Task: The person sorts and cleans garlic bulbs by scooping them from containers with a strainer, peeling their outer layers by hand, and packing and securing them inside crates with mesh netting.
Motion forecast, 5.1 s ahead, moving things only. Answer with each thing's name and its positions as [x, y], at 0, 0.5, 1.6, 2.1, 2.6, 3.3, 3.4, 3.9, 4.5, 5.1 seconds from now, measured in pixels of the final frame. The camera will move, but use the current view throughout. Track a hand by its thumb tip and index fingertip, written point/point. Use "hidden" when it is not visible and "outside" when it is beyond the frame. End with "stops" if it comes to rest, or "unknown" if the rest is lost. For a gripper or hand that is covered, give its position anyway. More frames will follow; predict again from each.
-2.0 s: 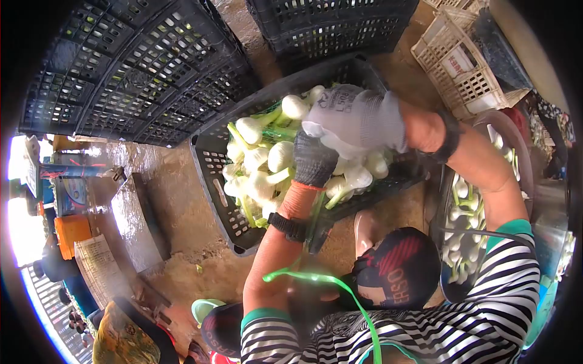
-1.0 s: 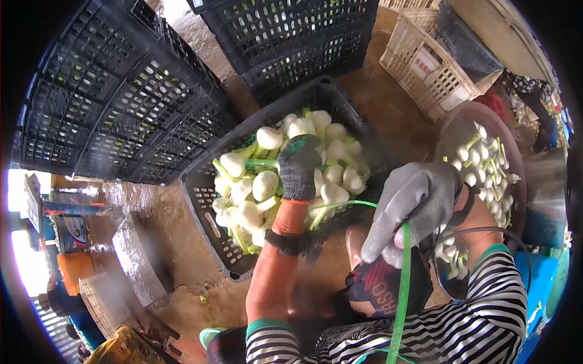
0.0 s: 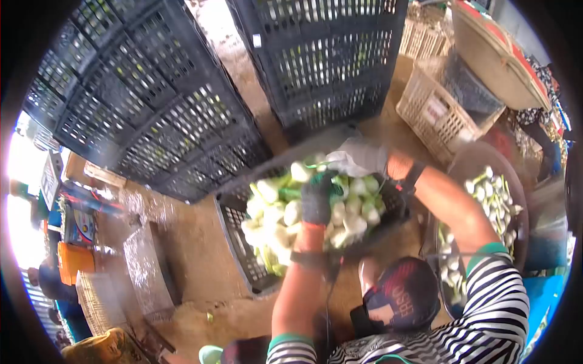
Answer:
green plastic tie strip: [319, 166] [339, 174] hidden [307, 274] [313, 285] [320, 299] [321, 301] [333, 286] [350, 264] hidden
green mesh netting: [305, 191] [315, 187] [308, 194] [292, 188] [315, 214] [289, 191] [292, 192] [309, 197] [310, 205] [291, 196]
left hand: [332, 187]/[335, 173] [335, 180]/[332, 170] [357, 192]/[352, 190] [351, 194]/[349, 191] [354, 194]/[352, 189] [323, 184]/[318, 186] [327, 188]/[323, 184] [353, 207]/[354, 201] [357, 200]/[355, 195] [361, 192]/[356, 182]
right hand: [339, 166]/[323, 163] [361, 185]/[348, 180] [367, 309]/[363, 302] [312, 261]/[308, 253] [288, 244]/[285, 244] [378, 255]/[373, 253] [331, 274]/[325, 273] [347, 291]/[331, 290] [371, 210]/[359, 209] [323, 232]/[318, 231]

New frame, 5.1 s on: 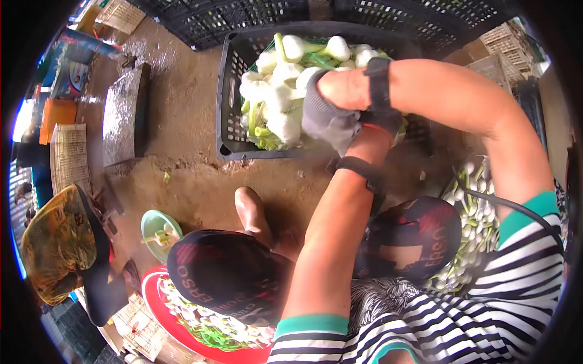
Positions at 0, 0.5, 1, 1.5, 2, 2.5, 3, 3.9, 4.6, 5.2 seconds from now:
green plastic tie strip: hidden hidden [396, 42] [391, 49] [403, 55] [392, 36] [386, 41] [361, 39] [352, 53] [344, 66]
green mesh netting: [317, 64] [307, 96] [328, 60] [332, 62] [361, 73] [356, 77] [362, 75] [366, 72] [359, 68] [349, 67]
left hand: [396, 101]/[394, 90] [392, 108]/[390, 107] [358, 83]/[363, 80] [366, 86]/[365, 86] [364, 85]/[363, 80] [343, 81]/[345, 81] [365, 63]/[362, 64] [363, 83]/[364, 84] [362, 81]/[362, 80] [358, 75]/[356, 57]
right hand: [334, 117]/[329, 114] [329, 104]/[330, 106] [394, 44]/[386, 53] [419, 41]/[409, 81] [407, 62]/[394, 73] [368, 51]/[362, 47] [391, 53]/[387, 58] [357, 23]/[352, 23] [390, 78]/[386, 70] [386, 75]/[377, 61]

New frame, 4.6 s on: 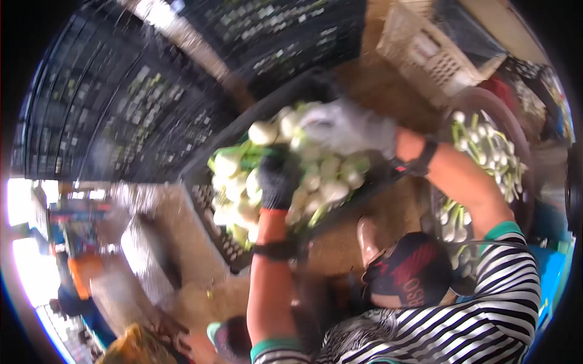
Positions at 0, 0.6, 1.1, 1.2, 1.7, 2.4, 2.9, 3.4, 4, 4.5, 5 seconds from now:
black plastic crate of garlic: [284, 171] [284, 171] [284, 171] [284, 171] [284, 171] [284, 171] [284, 171] [327, 132] [329, 134] [342, 125] [351, 122]
green plastic tie strip: [269, 140] [272, 155] [260, 160] [258, 163] [285, 166] [290, 167] [290, 167] [309, 116] [314, 123] [340, 117] [352, 109]
green mesh netting: [282, 150] [274, 155] [267, 158] [269, 159] [288, 174] [290, 169] [290, 169] [346, 105] [358, 115] [353, 109] [359, 108]
left hand: [293, 158]/[293, 156] [287, 154]/[276, 139] [292, 151]/[278, 141] [294, 154]/[287, 147] [259, 164]/[255, 165] [186, 174]/[182, 163] [202, 206]/[206, 206] [246, 148]/[246, 151] [245, 165]/[242, 161] [246, 164]/[238, 167] [412, 249]/[397, 230]
right hand: [307, 147]/[299, 142] [311, 131]/[295, 127] [300, 156]/[277, 140] [300, 152]/[279, 136] [339, 172]/[330, 167] [373, 134]/[363, 118] [363, 133]/[375, 128] [408, 92]/[418, 92] [407, 90]/[413, 91] [426, 96]/[437, 86] [475, 294]/[467, 297]

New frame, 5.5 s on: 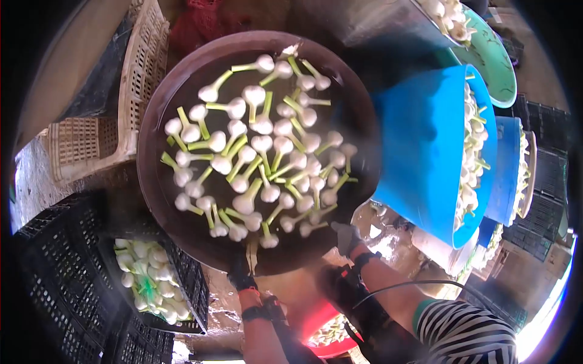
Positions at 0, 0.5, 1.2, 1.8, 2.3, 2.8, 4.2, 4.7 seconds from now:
black plastic crate of garlic: [155, 280] [155, 280] [155, 280] [155, 280] [149, 272] [149, 270] [149, 255] [149, 255]
green mesh netting: [148, 288] [148, 288] [148, 288] [148, 288] [147, 278] [137, 283] [162, 350] [162, 350]
brown basin of soaking garlic: [260, 150] [257, 149] [257, 147] [254, 130] stops
left hand: [238, 259]/[237, 254] [246, 269]/[248, 263] [271, 246]/[277, 242] [182, 334]/[186, 334] [188, 322]/[189, 316] [180, 313]/[182, 316] [355, 352]/[354, 346] [388, 352]/[385, 348]
right hand: [332, 228]/[331, 228] [345, 212]/[346, 211] [355, 186]/[358, 181] [139, 249]/[134, 237] [140, 227]/[137, 219] [139, 221]/[136, 211] [318, 278]/[321, 276] outside

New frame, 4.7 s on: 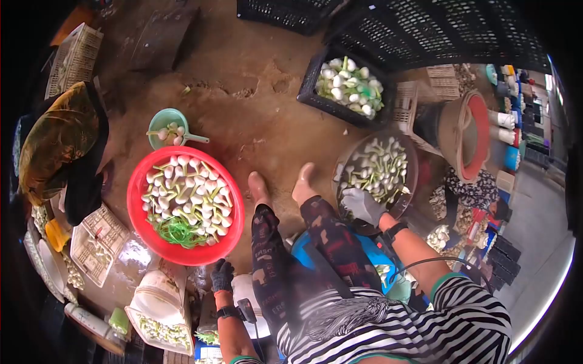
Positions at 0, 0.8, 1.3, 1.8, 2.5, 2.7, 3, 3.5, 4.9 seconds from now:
left hand: [227, 262]/[225, 258] [277, 304]/[280, 299] [296, 311]/[296, 307] [279, 330]/[275, 330] [262, 352]/[264, 350] outside [256, 362]/[256, 361] outside outside
right hand: [346, 198]/[340, 197] [325, 128]/[329, 132] [248, 190]/[249, 192] [243, 297]/[248, 300] [176, 339]/[173, 338] [186, 359]/[183, 360] [202, 360]/[200, 361] [177, 351]/[174, 348] outside

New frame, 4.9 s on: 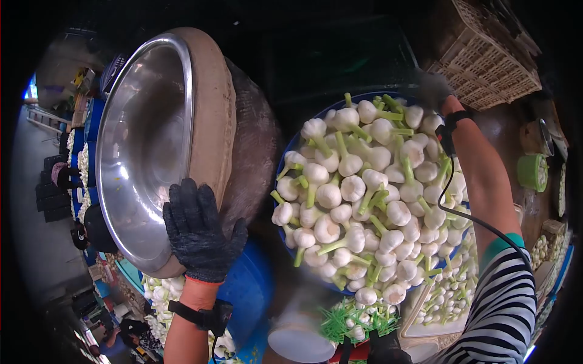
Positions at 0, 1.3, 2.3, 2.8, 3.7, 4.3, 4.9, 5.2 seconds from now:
dark green crate with mesh liner: [351, 59] [366, 53] outside outside [292, 342] [292, 341] [276, 335] [276, 335]
left hand: [235, 221]/[203, 183] [235, 223]/[203, 184] [383, 341]/[397, 330] outside outside outside outside outside
right hand: [413, 84]/[418, 74] [446, 33]/[453, 35] unknown

